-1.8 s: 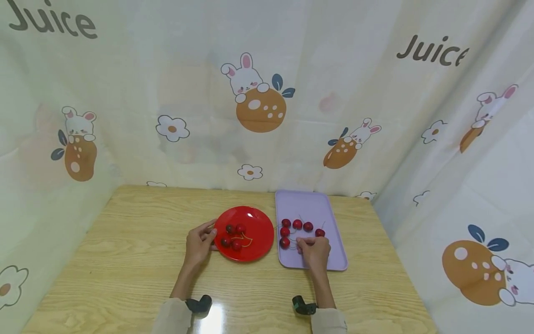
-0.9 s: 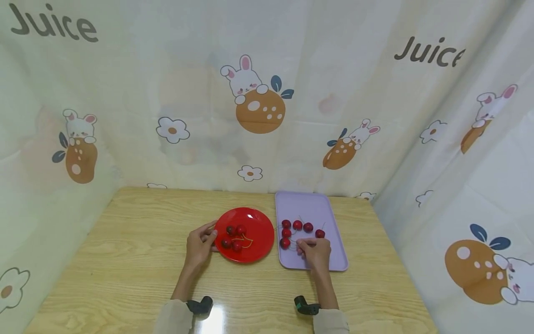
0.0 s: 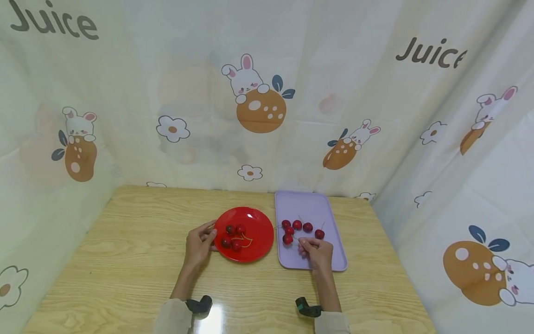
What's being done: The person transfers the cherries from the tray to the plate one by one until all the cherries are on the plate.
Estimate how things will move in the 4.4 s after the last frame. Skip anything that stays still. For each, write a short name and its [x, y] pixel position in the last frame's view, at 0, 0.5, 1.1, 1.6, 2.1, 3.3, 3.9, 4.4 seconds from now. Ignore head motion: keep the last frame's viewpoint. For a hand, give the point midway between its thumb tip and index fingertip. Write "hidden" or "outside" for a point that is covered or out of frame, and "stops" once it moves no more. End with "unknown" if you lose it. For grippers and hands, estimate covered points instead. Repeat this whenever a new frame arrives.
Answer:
pair of joined red cherries: [289, 236] [285, 235] [280, 233] [275, 232] [270, 232] [261, 233] [257, 236] [256, 239]
right hand: [308, 236] [306, 236] [300, 235] [295, 232] [290, 233] [282, 233] [279, 235] [277, 236]

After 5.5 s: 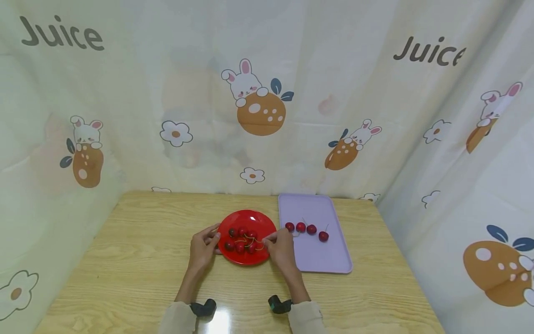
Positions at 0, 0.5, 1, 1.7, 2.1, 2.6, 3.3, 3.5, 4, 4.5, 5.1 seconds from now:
dark red cherry: [324, 237] [324, 237] [324, 237] [324, 237] [324, 237] [323, 236] [323, 238] [325, 239] [329, 237] [321, 236] [309, 237]
right hand: [272, 238] [272, 236] [288, 231] [329, 223] [344, 219] [338, 219] [334, 221] [336, 221] [337, 222] [332, 224] [322, 225]

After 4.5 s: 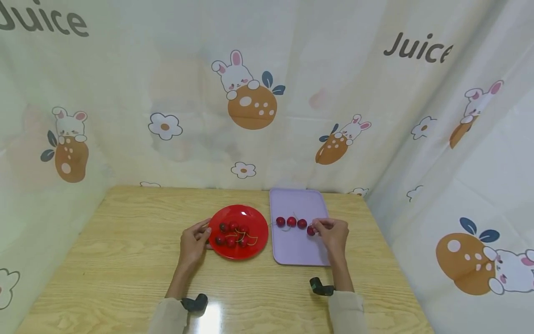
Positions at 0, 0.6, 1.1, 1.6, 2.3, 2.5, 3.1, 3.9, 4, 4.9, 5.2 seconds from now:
dark red cherry: [311, 230] [300, 231] [291, 231] [280, 231] [264, 231] [260, 232] [256, 232] stops
right hand: [322, 218] [313, 219] [305, 221] [296, 221] [279, 222] [275, 222] [274, 228] [272, 235] [271, 235] [296, 212] [304, 207]

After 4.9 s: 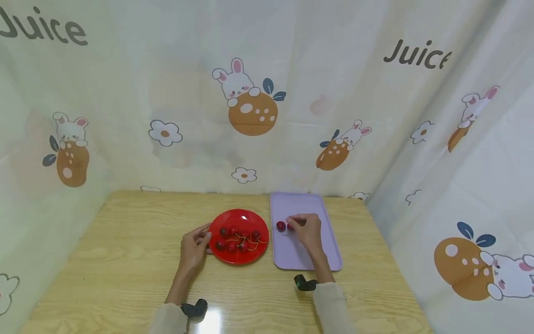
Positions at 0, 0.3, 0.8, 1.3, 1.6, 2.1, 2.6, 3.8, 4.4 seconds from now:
dark red cherry: [301, 227] [301, 227] [301, 227] [299, 227] [301, 228] [305, 230] [309, 233] [287, 232] [274, 228]
right hand: [296, 217] [305, 211] [303, 212] [301, 213] [304, 214] [310, 213] [316, 216] [309, 220] [297, 219]

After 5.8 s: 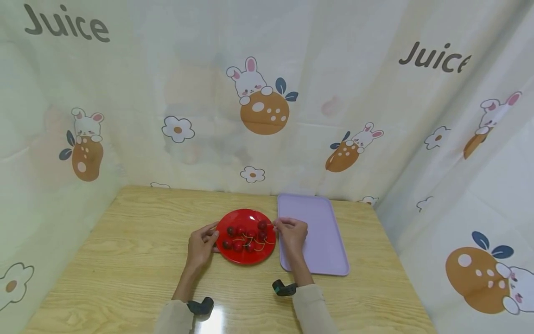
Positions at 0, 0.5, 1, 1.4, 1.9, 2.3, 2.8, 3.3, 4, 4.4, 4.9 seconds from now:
right hand: [285, 218] [283, 220] [281, 223] [281, 225] [282, 226] [286, 224] [301, 224] [303, 225] [304, 231] stops

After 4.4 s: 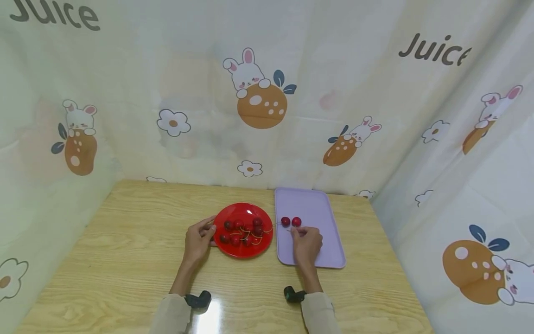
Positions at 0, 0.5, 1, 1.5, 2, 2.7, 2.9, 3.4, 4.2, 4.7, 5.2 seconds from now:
bright red cherry: [296, 222] [296, 221] [298, 221] [304, 219] [302, 222] [292, 219] [287, 219] [276, 216] [264, 211] [252, 213] [248, 215]
right hand: [302, 226] [303, 227] [306, 227] [310, 225] [310, 226] [303, 225] [298, 224] [288, 222] [277, 217] [267, 217] [262, 218]

